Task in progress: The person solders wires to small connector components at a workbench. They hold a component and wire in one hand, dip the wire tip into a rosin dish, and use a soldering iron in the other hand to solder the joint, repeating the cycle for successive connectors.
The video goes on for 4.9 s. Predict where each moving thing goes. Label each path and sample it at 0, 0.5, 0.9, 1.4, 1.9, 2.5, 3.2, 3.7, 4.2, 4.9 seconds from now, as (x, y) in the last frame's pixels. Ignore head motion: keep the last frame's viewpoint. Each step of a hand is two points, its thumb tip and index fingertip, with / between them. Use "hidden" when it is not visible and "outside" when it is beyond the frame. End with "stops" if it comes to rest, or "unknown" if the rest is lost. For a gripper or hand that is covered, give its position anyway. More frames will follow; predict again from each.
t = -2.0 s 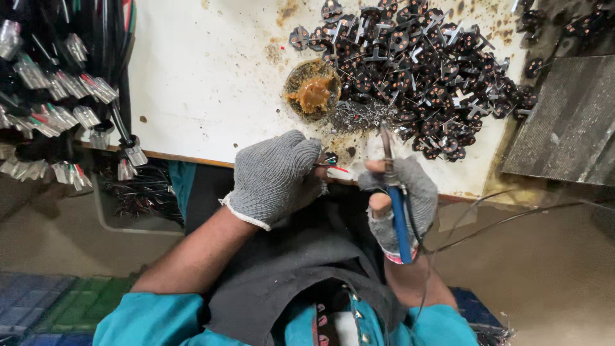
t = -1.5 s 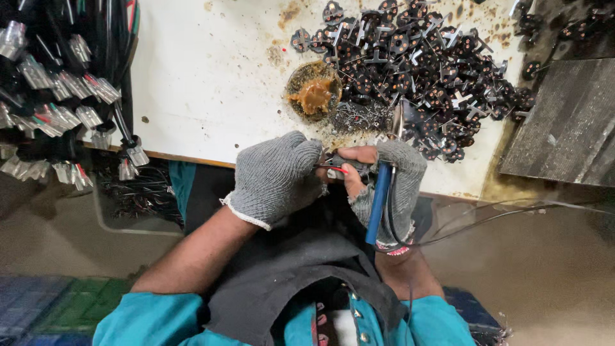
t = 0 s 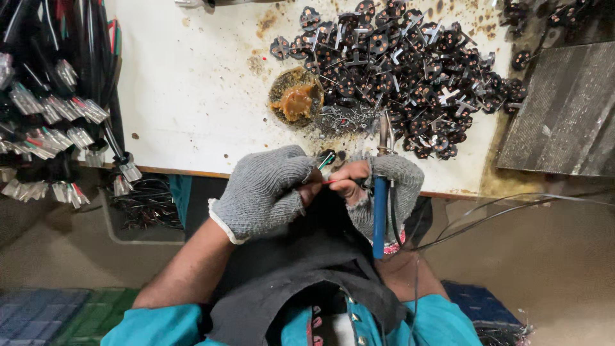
blue-handled soldering iron: (381, 189) (380, 194) (373, 189) (376, 188) (379, 189) (370, 198) (352, 190) (349, 190) (362, 211) (355, 223)
black cable with red and green wires: (320, 180) (313, 179) (250, 112) (254, 115) (244, 125) (302, 194) (299, 167) (301, 169) (301, 166) (307, 167)
small round black connector: (327, 157) (315, 146) (247, 74) (250, 78) (238, 86) (326, 176) (312, 162) stops
left hand: (311, 194)/(311, 184) (318, 195)/(308, 188) (263, 115)/(250, 115) (274, 116)/(261, 119) (265, 120)/(249, 132) (311, 211)/(300, 201) (301, 173)/(294, 165) (306, 172)/(298, 166) (307, 169)/(297, 163) (306, 177)/(300, 169)
right hand: (331, 173)/(340, 178) (334, 185)/(343, 183) (333, 177)/(365, 167) (334, 180)/(371, 171) (335, 176)/(373, 168) (318, 182)/(336, 168) (316, 168)/(327, 158) (318, 169)/(324, 158) (328, 209)/(343, 174) (338, 214)/(337, 197)

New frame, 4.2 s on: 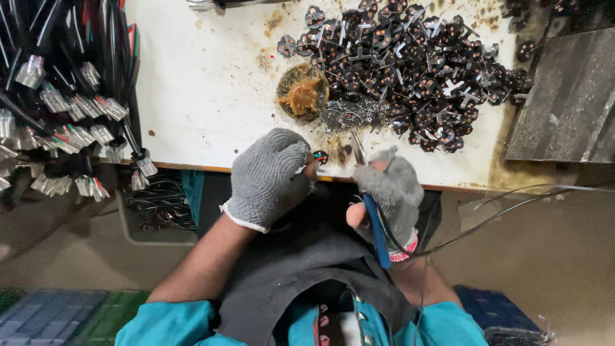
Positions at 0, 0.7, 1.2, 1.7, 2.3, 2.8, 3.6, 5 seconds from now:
blue-handled soldering iron: (370, 205) (363, 220) (369, 219) (373, 219) (364, 226) (365, 225) (430, 156) (388, 190)
right hand: (336, 203)/(351, 169) (347, 211)/(345, 194) (352, 213)/(349, 191) (354, 214)/(353, 194) (351, 209)/(346, 203) (355, 210)/(349, 200) (398, 128)/(426, 120) (359, 170)/(366, 166)

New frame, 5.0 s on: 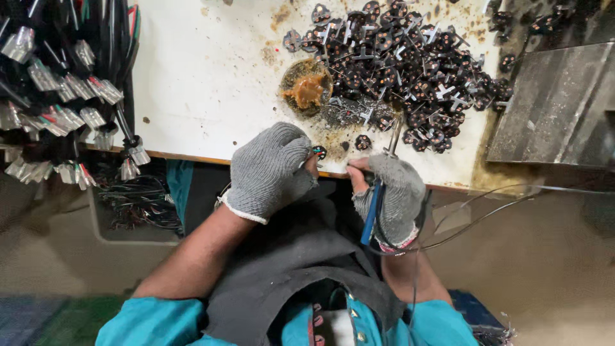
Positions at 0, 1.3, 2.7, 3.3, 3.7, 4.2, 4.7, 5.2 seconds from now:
blue-handled soldering iron: (379, 187) (383, 190) (357, 177) (347, 186) (393, 191) (369, 205) (385, 205) (386, 205)
small round black connector: (362, 142) (344, 144) (333, 156) (320, 160) (325, 150) stops
black cable with red and green wires: hidden hidden hidden (110, 48) (308, 186) (312, 196) (311, 201) (316, 213)
left hand: (314, 153)/(307, 152) (310, 161)/(306, 155) (393, 107)/outside (118, 90)/(84, 75) (267, 206)/(270, 193) (311, 207)/(306, 193) (317, 209)/(306, 200) (316, 230)/(315, 214)
right hand: (351, 168)/(358, 164) (347, 163)/(353, 149) (348, 165)/(339, 152) (326, 173)/(321, 153) (339, 185)/(348, 167) (325, 198)/(324, 189) (329, 202)/(340, 200) (334, 199)/(344, 195)

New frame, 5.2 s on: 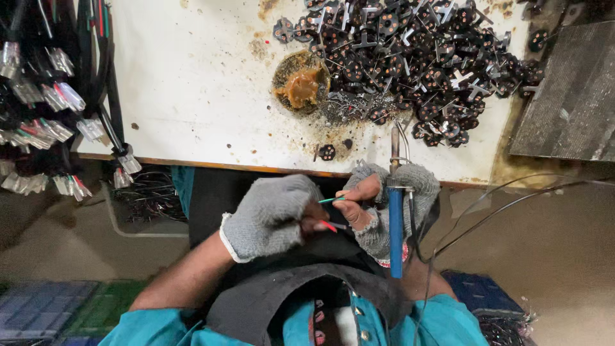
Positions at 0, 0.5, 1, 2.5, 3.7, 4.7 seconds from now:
blue-handled soldering iron: (396, 204) (392, 210) (386, 202) (372, 214) stops
black cable with red and green wires: (320, 213) (313, 206) (303, 201) (304, 169) stops
left hand: (320, 232)/(319, 216) (312, 214)/(314, 202) (318, 203)/(307, 197) (304, 181)/(302, 164) (311, 179)/(302, 162) (313, 181)/(297, 161)
right hand: (339, 198)/(351, 193) (340, 208)/(343, 200) (335, 202)/(340, 197) (341, 224)/(348, 191) (348, 211)/(349, 198) (346, 208)/(353, 194)

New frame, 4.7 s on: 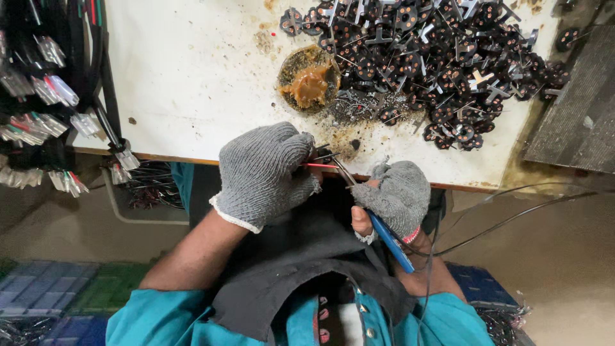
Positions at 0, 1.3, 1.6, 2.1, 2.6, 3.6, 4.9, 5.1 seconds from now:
blue-handled soldering iron: (373, 217) (373, 220) (372, 220) (363, 222) (367, 223) (385, 185) (396, 180) (393, 180)
left hand: (317, 179)/(302, 159) (317, 175)/(304, 160) (316, 176)/(304, 161) (314, 187)/(311, 158) (313, 186)/(310, 158) (313, 181)/(312, 155) (320, 181)/(310, 157) (322, 181)/(322, 159)
right hand: (350, 207)/(357, 193) (352, 211)/(354, 200) (353, 209)/(352, 197) (348, 210)/(345, 202) (345, 211)/(346, 202) (353, 164)/(357, 167) (337, 166)/(351, 158) (340, 169)/(351, 165)

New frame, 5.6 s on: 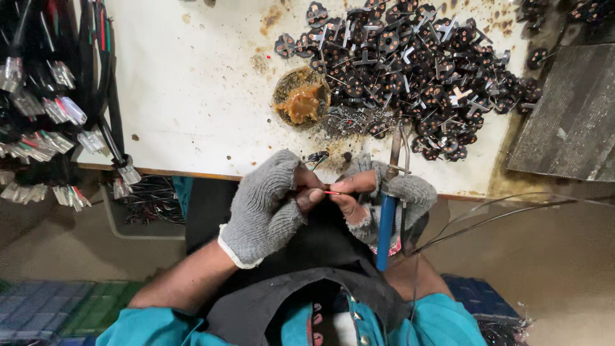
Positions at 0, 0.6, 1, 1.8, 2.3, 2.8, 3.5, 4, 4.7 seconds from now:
blue-handled soldering iron: (389, 202) (381, 220) (388, 190) (379, 202) (356, 203) (356, 189) (352, 192) (364, 225) (360, 228)
small round black connector: (318, 157) (313, 161) (260, 88) (297, 175) (325, 190) (314, 163) stops
black cable with red and green wires: (317, 189) (314, 194) (256, 126) (273, 201) (301, 224) (303, 172) (306, 168) stops
left hand: (320, 195)/(316, 189) (319, 200)/(307, 196) (278, 130)/(261, 128) (283, 220)/(271, 211) (310, 231)/(300, 215) (303, 188)/(299, 172) (308, 180)/(301, 164) (309, 178)/(300, 168) (311, 178)/(305, 165)
right hand: (334, 194)/(340, 190) (332, 209)/(338, 194) (345, 163)/(351, 157) (336, 198)/(361, 207) (330, 191)/(331, 186) (323, 174)/(336, 174) (326, 173)/(332, 165) (339, 216)/(343, 201) (341, 215)/(341, 199)

